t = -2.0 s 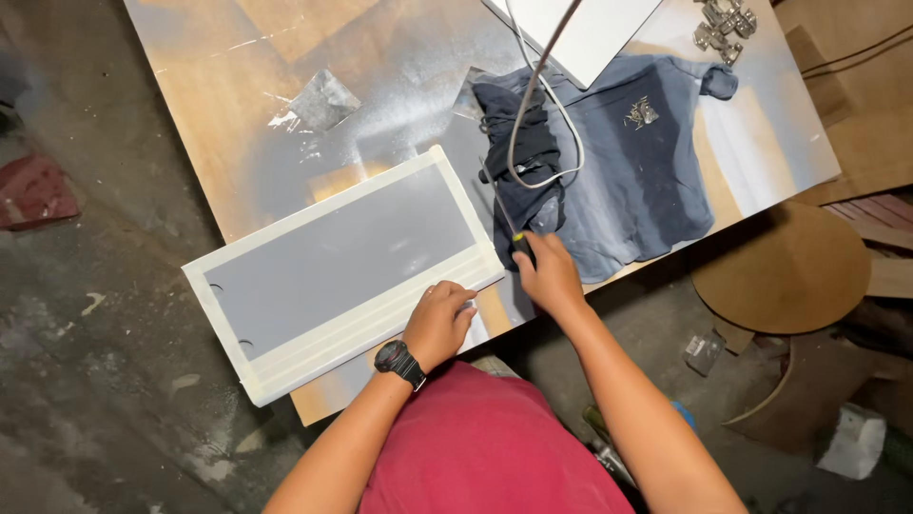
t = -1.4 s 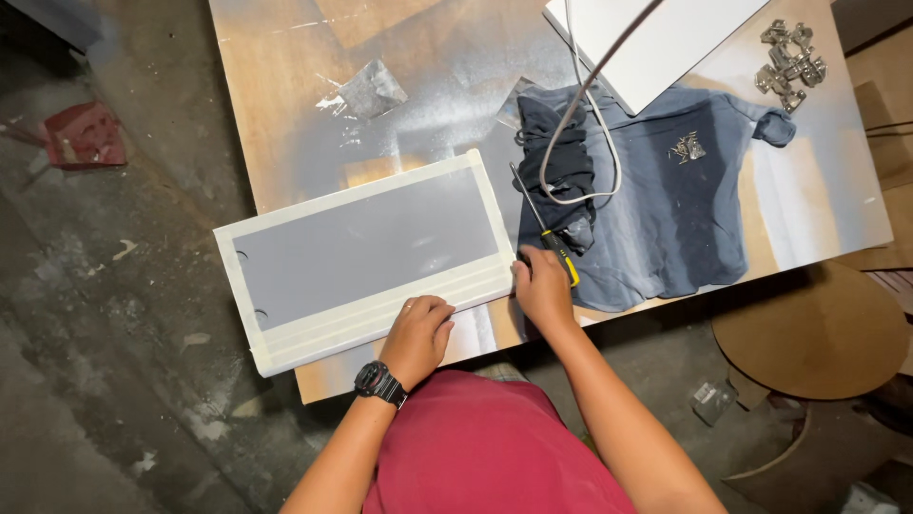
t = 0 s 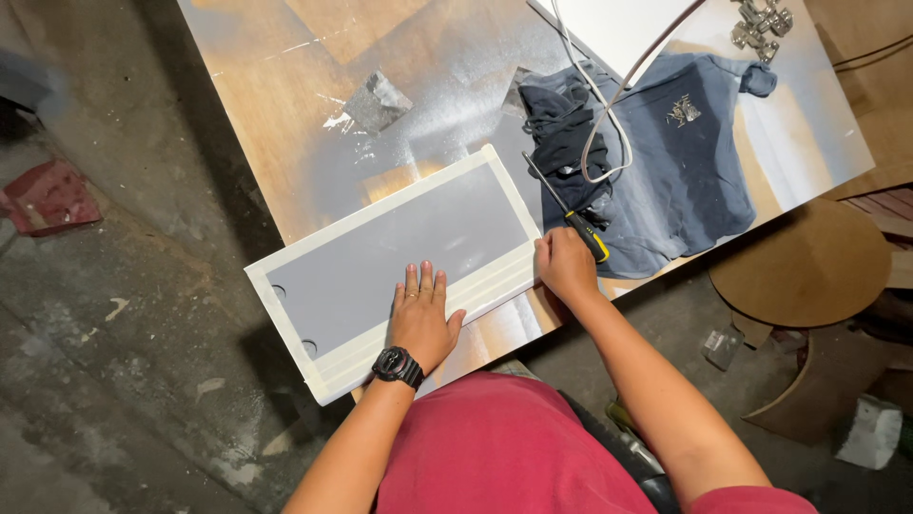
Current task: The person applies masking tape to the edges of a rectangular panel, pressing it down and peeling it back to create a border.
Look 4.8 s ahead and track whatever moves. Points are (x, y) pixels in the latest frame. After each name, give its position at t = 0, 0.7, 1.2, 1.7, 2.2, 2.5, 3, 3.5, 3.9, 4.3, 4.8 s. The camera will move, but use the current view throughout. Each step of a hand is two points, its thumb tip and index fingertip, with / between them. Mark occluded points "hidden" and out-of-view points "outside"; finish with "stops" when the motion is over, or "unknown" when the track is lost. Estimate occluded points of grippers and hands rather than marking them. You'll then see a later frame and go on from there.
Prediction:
long wide masking tape strip: (464, 296) (464, 296) (464, 296) (464, 296) (496, 252) (506, 235) (452, 238) (427, 290) (409, 304) (393, 308) (217, 423)
left hand: (462, 313)/(439, 274) (469, 318)/(441, 273) (465, 315)/(440, 275) (471, 303)/(448, 265) (487, 287)/(462, 248) (488, 287)/(461, 247) (468, 288)/(463, 245) (454, 286)/(460, 244) (458, 326)/(461, 291) (433, 303)/(440, 296) (137, 421)/(163, 414)
right hand: (541, 242)/(550, 245) (543, 242)/(548, 245) (536, 240)/(548, 235) (541, 237)/(543, 237) (538, 239)/(538, 241) (520, 235)/(518, 240) (460, 281)/(461, 283) (455, 306)/(457, 308) (428, 318)/(431, 318) (488, 250)/(479, 230) (485, 251)/(475, 235)

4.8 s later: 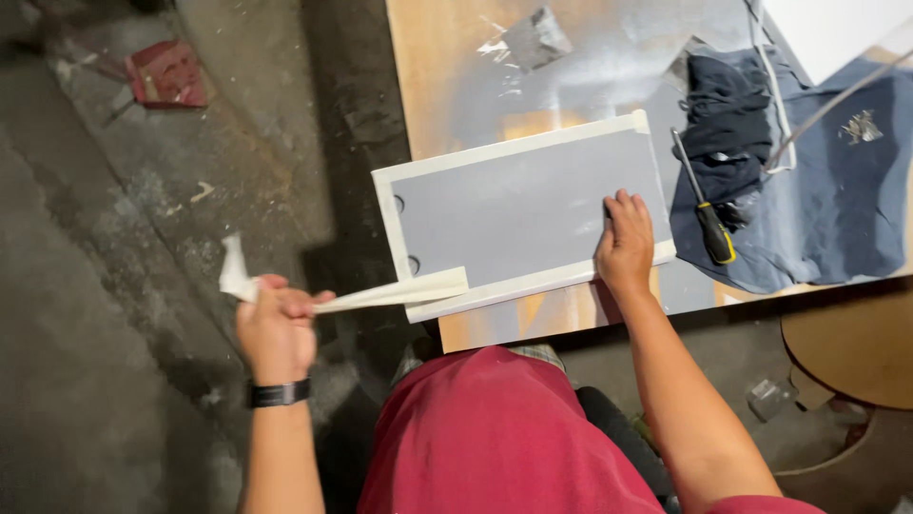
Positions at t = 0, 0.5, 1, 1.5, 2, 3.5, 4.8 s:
long wide masking tape strip: (335, 303) (192, 350) (379, 349) (345, 333) (359, 332) hidden (384, 359)
left hand: (261, 281)/(284, 281) (50, 348)/(74, 343) (408, 303)/(400, 293) (373, 298)/(367, 295) (354, 313)/(366, 306) (400, 321)/(400, 315) (423, 325)/(414, 320)
right hand: (610, 218)/(606, 198) (613, 220)/(607, 200) (478, 262)/(465, 241) (428, 275)/(416, 267) (440, 284)/(429, 276) (421, 298)/(430, 298) (396, 316)/(401, 303)

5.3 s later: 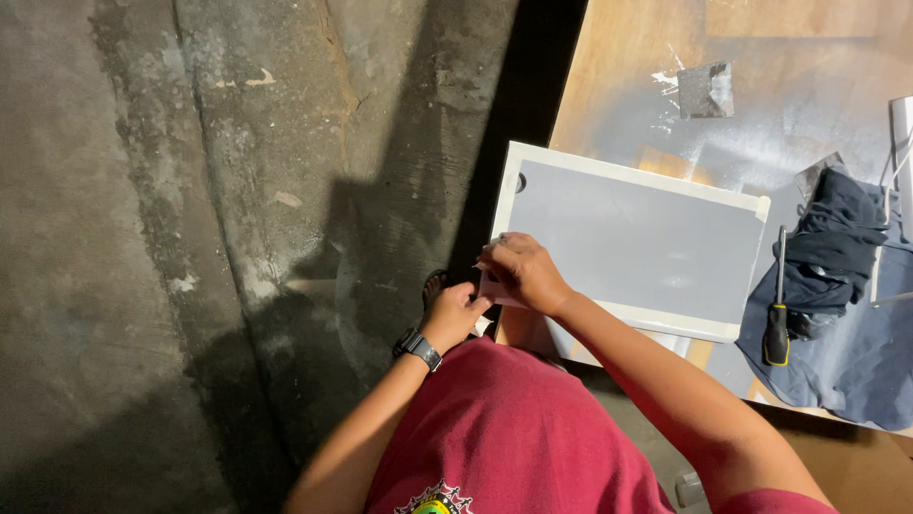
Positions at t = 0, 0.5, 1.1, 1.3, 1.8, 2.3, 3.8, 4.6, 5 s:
long wide masking tape strip: (481, 326) (479, 327) (463, 299) (464, 298) (462, 296) (466, 294) (456, 297) (443, 245) (438, 222)
short masking tape strip: (504, 211) (513, 216) (515, 190) (519, 184) (547, 131) (560, 97) (475, 275) hidden hidden
left hand: (490, 300)/(478, 292) (491, 302)/(486, 302) (500, 259)/(494, 257) (497, 259)/(492, 257) (497, 256)/(492, 257) (500, 255)/(491, 263) (449, 258)/(460, 249) (451, 146)/(518, 121) (435, 184)/(422, 168)
right hand: (481, 271)/(480, 261) (518, 206)/(512, 211) (520, 187)/(518, 194) (520, 169)/(518, 175) (593, 77)/(586, 88) (604, 44)/(600, 61) (460, 293)/(469, 247) (478, 177)/(459, 112) (509, 197)/(506, 181)

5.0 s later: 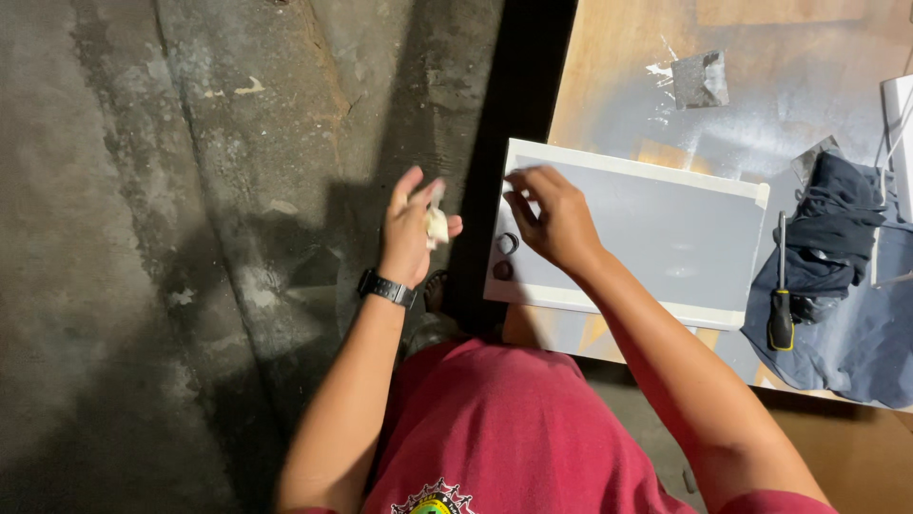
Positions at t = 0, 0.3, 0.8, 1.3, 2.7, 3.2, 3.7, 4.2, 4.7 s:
long wide masking tape strip: (437, 226) (448, 296) (472, 253) hidden hidden hidden hidden hidden (446, 185)
left hand: (432, 188)/(418, 173) (448, 264)/(455, 252) (492, 201)/(487, 199) (510, 184)/(497, 174) (502, 175)/(496, 174) (497, 164)/(495, 162) (496, 149)/(492, 150) (487, 120)/(489, 121) (450, 164)/(462, 142)
right hand: (507, 198)/(504, 182) (522, 237)/(518, 229) (517, 241)/(514, 238) (518, 242)/(514, 238) (525, 246)/(522, 243) (527, 245)/(523, 241) (527, 244)/(524, 241) (527, 243)/(523, 239) (528, 230)/(525, 226)

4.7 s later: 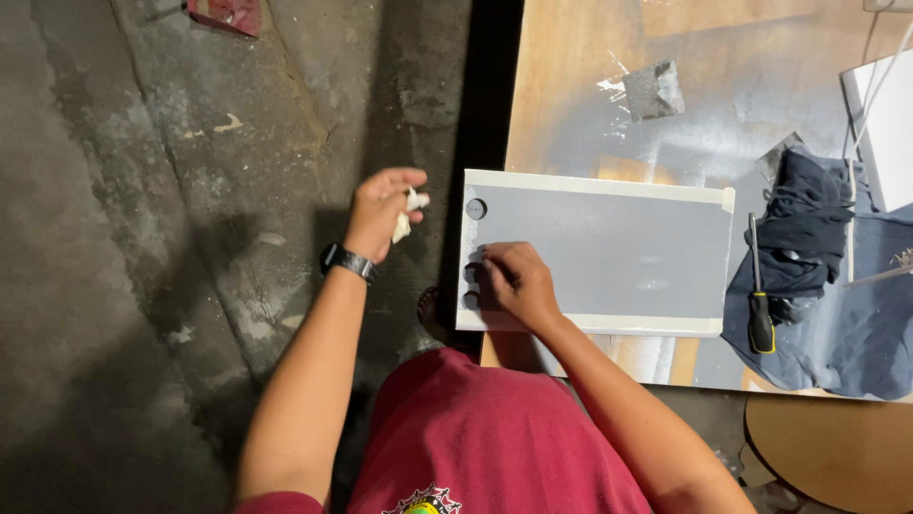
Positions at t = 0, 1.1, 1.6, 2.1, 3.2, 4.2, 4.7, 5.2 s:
long wide masking tape strip: (404, 223) (447, 268) (448, 272) (443, 275) (414, 319) (439, 299) stops
left hand: (405, 202)/(416, 179) (462, 262)/(454, 259) (466, 263)/(456, 260) (464, 267)/(448, 257) (425, 278)/(436, 274) (459, 287)/(455, 281) stops
right hand: (488, 262)/(483, 258) (466, 214)/(477, 217) (470, 220)/(476, 224) (471, 237)/(476, 242) (472, 317)/(463, 302) (474, 324)/(474, 315) (466, 324)/(464, 316) (474, 329)/(469, 323)

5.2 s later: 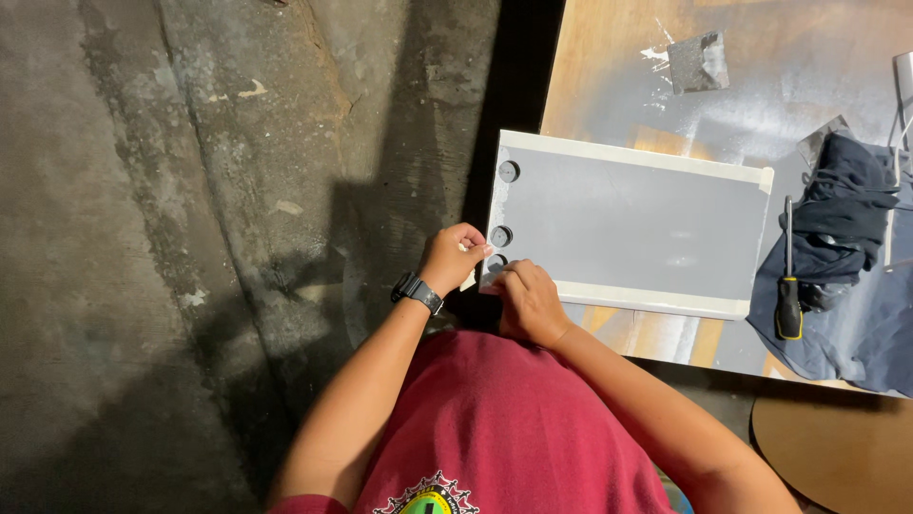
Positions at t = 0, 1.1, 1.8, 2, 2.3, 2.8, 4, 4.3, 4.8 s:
long wide masking tape strip: (465, 260) (464, 261) hidden hidden hidden hidden (676, 338) (687, 326) (672, 289)
long narrow masking tape strip: (613, 294) (547, 297) (595, 307) (602, 307) (645, 318) (733, 345) (769, 343) (728, 314) (690, 298)
left hand: (487, 251)/(483, 245) (485, 248)/(481, 244) (561, 275)/(567, 254) (563, 284)/(577, 251) (556, 285)/(571, 251) (556, 285)/(570, 251) (700, 323)/(703, 318) (727, 296)/(718, 296) (687, 309)/(673, 300)
right hand: (501, 289)/(496, 283) (543, 308)/(548, 312) (604, 323)/(612, 326) (616, 327)/(624, 331) (680, 347)/(689, 354) (828, 397)/(841, 406) (863, 364)/(873, 363) (708, 318)/(729, 311) (758, 325)/(760, 316)

